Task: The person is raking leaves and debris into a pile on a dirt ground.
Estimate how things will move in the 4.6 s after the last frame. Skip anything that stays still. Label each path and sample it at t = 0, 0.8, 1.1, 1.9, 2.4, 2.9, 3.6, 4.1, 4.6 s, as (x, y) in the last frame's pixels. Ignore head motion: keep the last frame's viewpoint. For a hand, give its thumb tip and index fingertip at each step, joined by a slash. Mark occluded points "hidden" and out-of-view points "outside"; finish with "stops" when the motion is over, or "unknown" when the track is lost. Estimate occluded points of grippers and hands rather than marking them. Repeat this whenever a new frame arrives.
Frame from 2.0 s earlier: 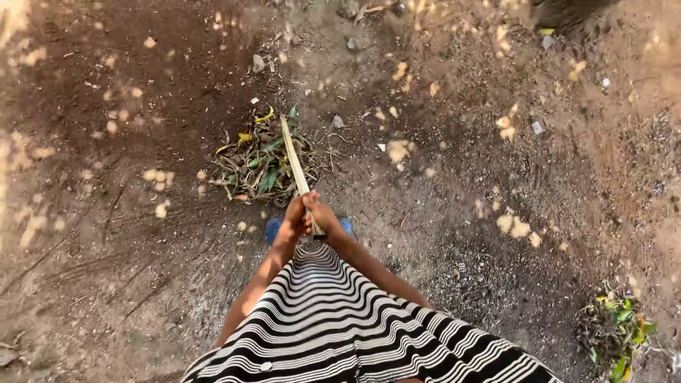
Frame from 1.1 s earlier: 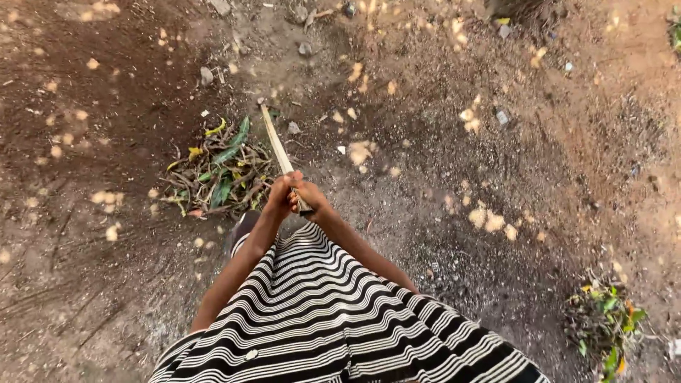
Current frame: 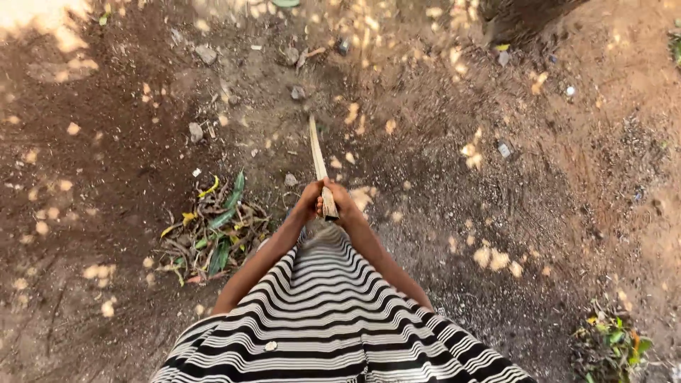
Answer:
wooden-handled rake: (319, 165) (323, 21) (315, 20) outside outside outside outside outside outside
left hand: (326, 178)/(323, 194) (306, 32)/(313, 42) (281, 8)/(287, 20) outside outside outside outside outside outside
right hand: (326, 177)/(320, 190) (322, 47)/(318, 53) (311, 38)/(307, 42) outside outside outside outside outside outside

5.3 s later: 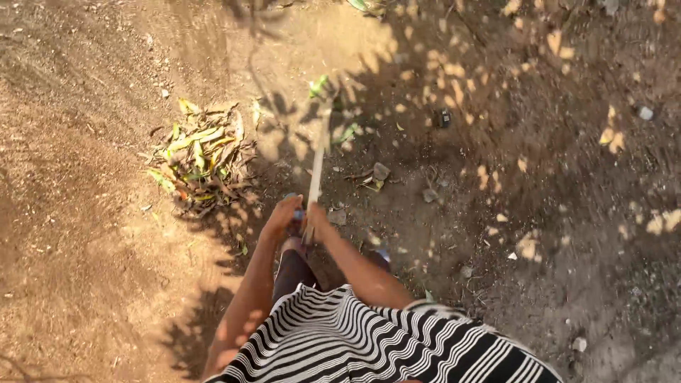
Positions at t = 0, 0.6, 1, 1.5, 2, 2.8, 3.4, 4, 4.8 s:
wooden-handled rake: (318, 165) (299, 118) (259, 195) (313, 215) (235, 242) (285, 227) (311, 230) (320, 230) (288, 220)
left hand: (300, 193)/(298, 195) (258, 205)/(262, 199) (270, 229)/(276, 229) (279, 270)/(283, 262) (231, 284)/(235, 285) (225, 286)/(229, 276) (236, 280)/(241, 271) (241, 276)/(244, 269) (207, 277)/(210, 269)
right hand: (313, 195)/(307, 208) (296, 151)/(291, 164) (276, 225)/(273, 234) (307, 245)/(298, 260) (244, 270)/(242, 274) (262, 256)/(249, 264) (285, 259)/(269, 265) (290, 260)/(274, 267) (272, 248)/(257, 258)

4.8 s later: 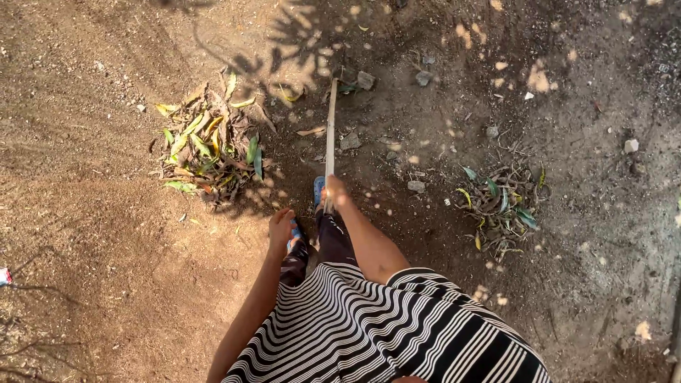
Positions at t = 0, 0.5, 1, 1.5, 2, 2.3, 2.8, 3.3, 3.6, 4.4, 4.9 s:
wooden-handled rake: (331, 140) (290, 166) (379, 170) (313, 163) (312, 154) (258, 189) (252, 135) (201, 171) (199, 120) (162, 135) (173, 177)
left hand: (291, 210)/(290, 206) (294, 199)/(294, 199) (326, 203)/(328, 201) (313, 192)/(316, 194) (287, 197)/(290, 194) (254, 206)/(266, 214) (224, 210)/(235, 204) (194, 211)/(206, 223) (171, 228)/(186, 226) (177, 226)/(188, 221) (175, 231)/(187, 228)
right hand: (329, 173)/(321, 187) (299, 202)/(294, 218) (367, 189)/(355, 197) (319, 192)/(314, 205) (307, 184)/(299, 196) (265, 213)/(260, 224) (263, 167)/(262, 182) (216, 199)/(213, 213) (213, 151)/(212, 160) (188, 174)/(191, 191) (203, 216)/(203, 232)

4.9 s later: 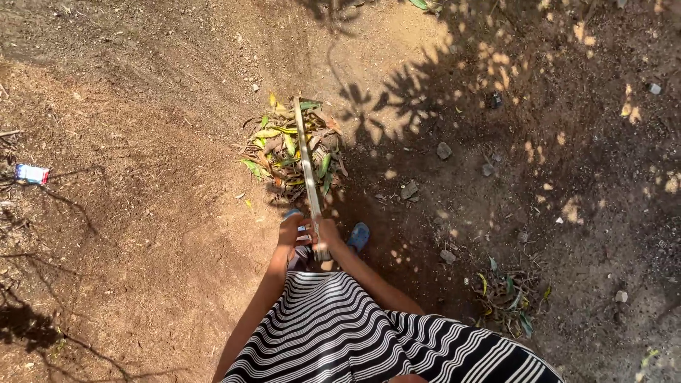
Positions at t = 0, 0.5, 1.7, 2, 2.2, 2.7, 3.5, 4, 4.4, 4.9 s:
wooden-handled rake: (308, 168) (340, 193) (436, 167) (446, 121) (456, 84) (478, 15) outside outside outside outside
left hand: (300, 216)/(304, 216) (352, 217)/(355, 231) (432, 185)/(436, 190) (449, 137)/(450, 149) (458, 97)/(463, 108) (475, 38)/(473, 47) outside outside outside outside
right hand: (317, 212)/(309, 225) (350, 219)/(344, 228) (450, 184)/(432, 198) (460, 133)/(443, 143) (467, 92)/(453, 105) (488, 16)/(469, 29) outside outside outside outside

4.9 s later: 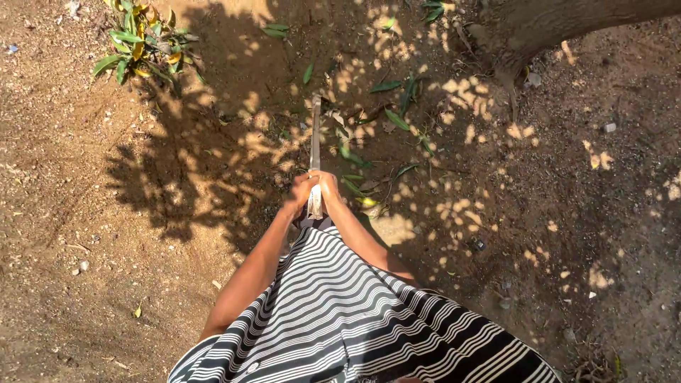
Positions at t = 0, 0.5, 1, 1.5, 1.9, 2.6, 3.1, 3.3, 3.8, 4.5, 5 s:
wooden-handled rake: (315, 154) (303, 84) (334, 54) (354, 55) (410, 42) (396, 48) (386, 28) (419, 27) (366, 19) (435, 85) (365, 15)
loose green leaves: (372, 140) (372, 140) (372, 140) (372, 140) (372, 140) (409, 68) (383, 38) (381, 34) (382, 32) (390, 28) (391, 14)
left hand: (316, 180)/(322, 179) (304, 108)/(309, 112) (322, 71)/(323, 77) (333, 73)/(333, 81) (365, 22)/(369, 32) (358, 20)/(356, 28) (368, 20)/(365, 30) (376, 7)/(371, 21) (355, 18)/(343, 22) (372, 31)/(370, 43) (364, 6)/(352, 19)
right hand: (313, 172)/(306, 175) (301, 104)/(296, 111) (333, 71)/(319, 72) (338, 52)/(328, 56) (387, 45)/(379, 50) (369, 54)/(359, 49) (358, 41)/(345, 42) (395, 34)/(382, 33) (338, 34)/(328, 32) (409, 87)/(397, 81) (345, 23)/(336, 17)

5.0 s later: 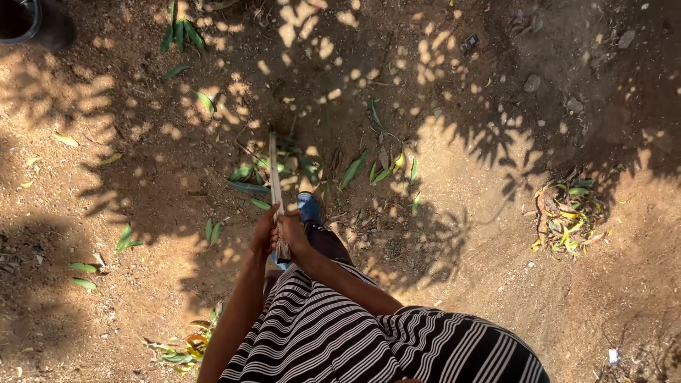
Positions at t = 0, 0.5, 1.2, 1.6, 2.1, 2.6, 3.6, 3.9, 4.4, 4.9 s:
wooden-handled rake: (277, 194) (353, 139) (281, 255) (312, 250) (402, 207) (334, 266) (297, 279) (284, 278) (262, 268) (239, 361)
loose green leaves: (285, 170) (290, 176) (273, 190) (283, 178) (283, 178) (323, 224) (298, 235) (285, 249) (257, 270) (218, 337)
left hand: (275, 200)/(287, 214) (298, 207)/(304, 207) (263, 285)/(272, 289) (284, 300)/(292, 305) (327, 307)/(328, 301) (332, 290)/(334, 299) (307, 311)/(312, 311) (293, 314)/(304, 314) (270, 358)/(283, 349) (251, 361)/(260, 353)
right hand: (280, 212)/(276, 225) (347, 167)/(337, 178) (286, 280)/(273, 286) (312, 272)/(305, 279) (393, 229)/(384, 237) (332, 288)/(326, 297) (307, 303)/(306, 315) (297, 306)/(296, 319) (266, 289)/(267, 304) (267, 382)/outside

